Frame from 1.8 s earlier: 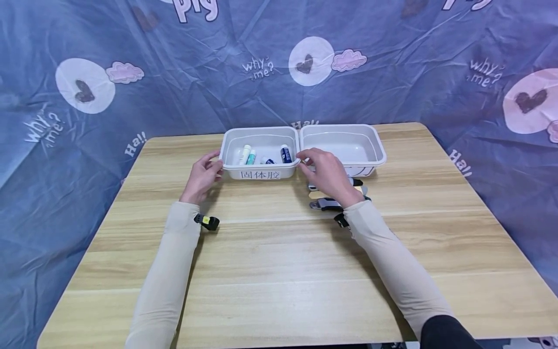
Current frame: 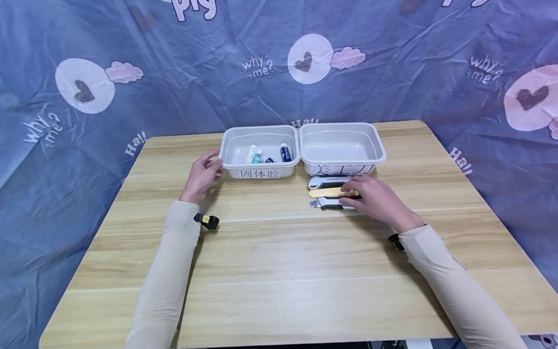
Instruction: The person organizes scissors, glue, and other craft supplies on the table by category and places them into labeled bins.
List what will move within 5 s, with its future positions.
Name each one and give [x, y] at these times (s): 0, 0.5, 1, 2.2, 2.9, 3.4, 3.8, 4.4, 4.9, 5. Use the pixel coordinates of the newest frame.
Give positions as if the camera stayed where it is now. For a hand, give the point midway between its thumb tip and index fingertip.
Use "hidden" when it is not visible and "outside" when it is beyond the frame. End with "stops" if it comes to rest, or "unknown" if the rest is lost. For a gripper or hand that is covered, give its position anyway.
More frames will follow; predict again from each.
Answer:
silver, black and teal utility knife with metal tip: [335, 204] [335, 203] [336, 204] [336, 193] [338, 179] [342, 162] [341, 151] stops
right hand: [347, 197] [350, 206] [351, 208] [351, 199] [354, 184] [358, 168] [357, 157] [360, 151] stops

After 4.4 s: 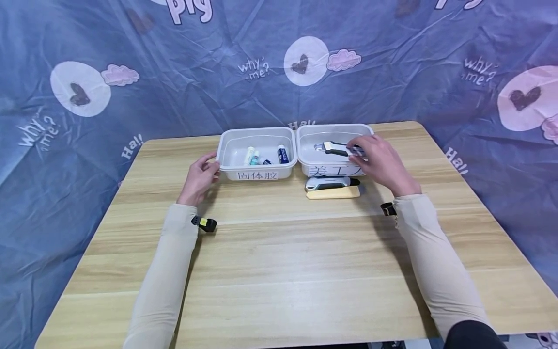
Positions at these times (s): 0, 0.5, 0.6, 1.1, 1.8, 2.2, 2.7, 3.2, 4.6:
right hand: [357, 152] [357, 153] [357, 153] [356, 155] [357, 154] [357, 154] [356, 155] [356, 157] [353, 203]

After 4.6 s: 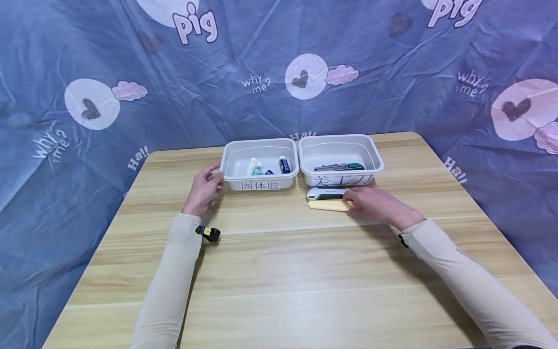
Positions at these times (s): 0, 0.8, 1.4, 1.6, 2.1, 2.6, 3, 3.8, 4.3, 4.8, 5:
yellow utility knife: [333, 206] [331, 200] [326, 189] [326, 184] [337, 169] [348, 163] [348, 164] [336, 165] stops
right hand: [354, 210] [354, 203] [348, 193] [346, 188] [357, 173] [369, 166] [369, 167] [367, 168] [354, 177] [343, 194] [342, 197]

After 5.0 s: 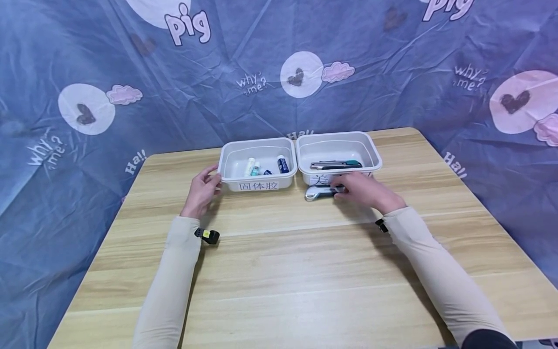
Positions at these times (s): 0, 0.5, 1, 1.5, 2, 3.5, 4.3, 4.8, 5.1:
white and dark green utility knife with rounded head: [331, 192] [332, 193] [331, 193] [331, 194] [330, 196] [335, 176] [344, 163] stops
right hand: [340, 195] [341, 196] [342, 197] [344, 198] [343, 198] [353, 178] [364, 165] stops

